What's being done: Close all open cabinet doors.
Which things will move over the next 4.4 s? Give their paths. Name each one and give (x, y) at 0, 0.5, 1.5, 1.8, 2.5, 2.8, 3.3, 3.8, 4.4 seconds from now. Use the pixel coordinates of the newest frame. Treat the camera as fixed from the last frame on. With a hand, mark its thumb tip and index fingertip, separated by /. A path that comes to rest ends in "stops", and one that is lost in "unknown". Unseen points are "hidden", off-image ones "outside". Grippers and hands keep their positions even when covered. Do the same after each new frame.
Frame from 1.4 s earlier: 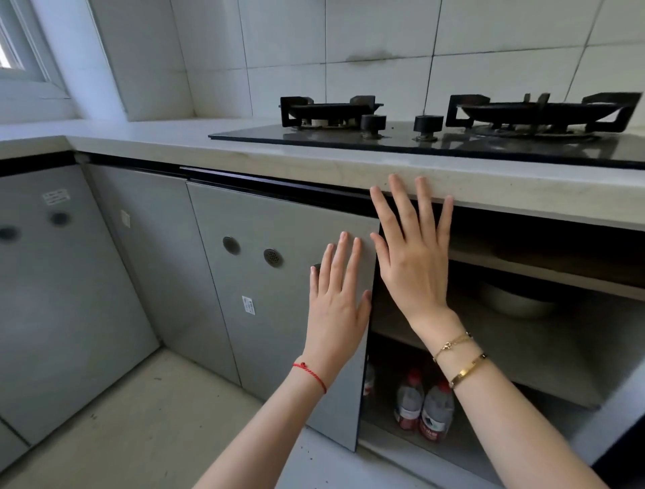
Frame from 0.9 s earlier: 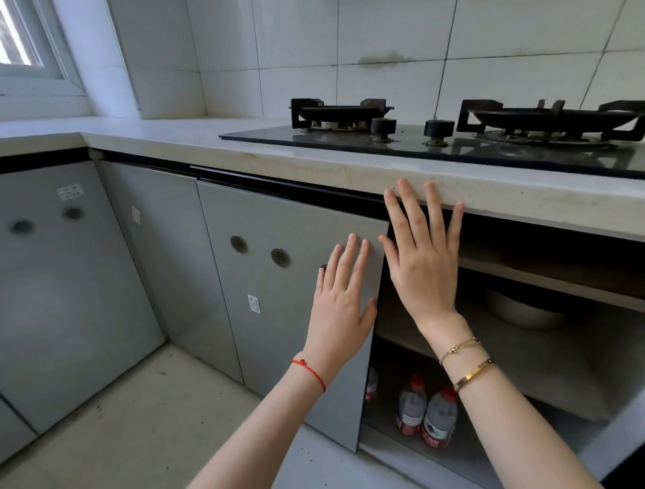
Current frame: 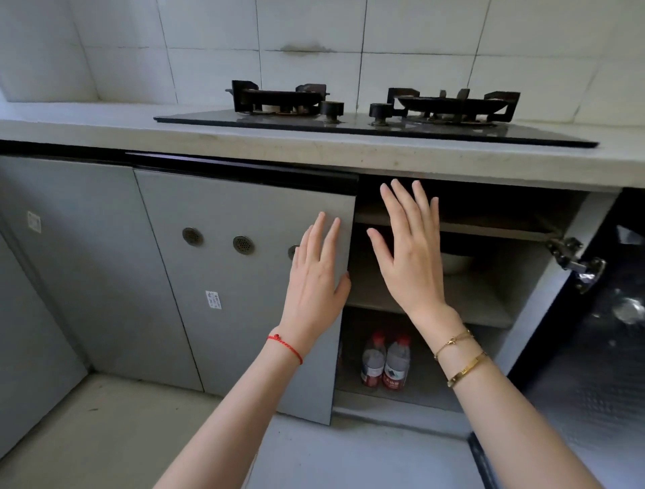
grey cabinet door with black trim and round vents: (590, 363) (590, 363) outside outside outside (475, 445) (437, 376) (437, 329) (445, 313)
left hand: (341, 274)/(334, 221) (463, 335)/(469, 268) unknown
right hand: (376, 225)/(391, 185) (523, 320)/(562, 272) unknown

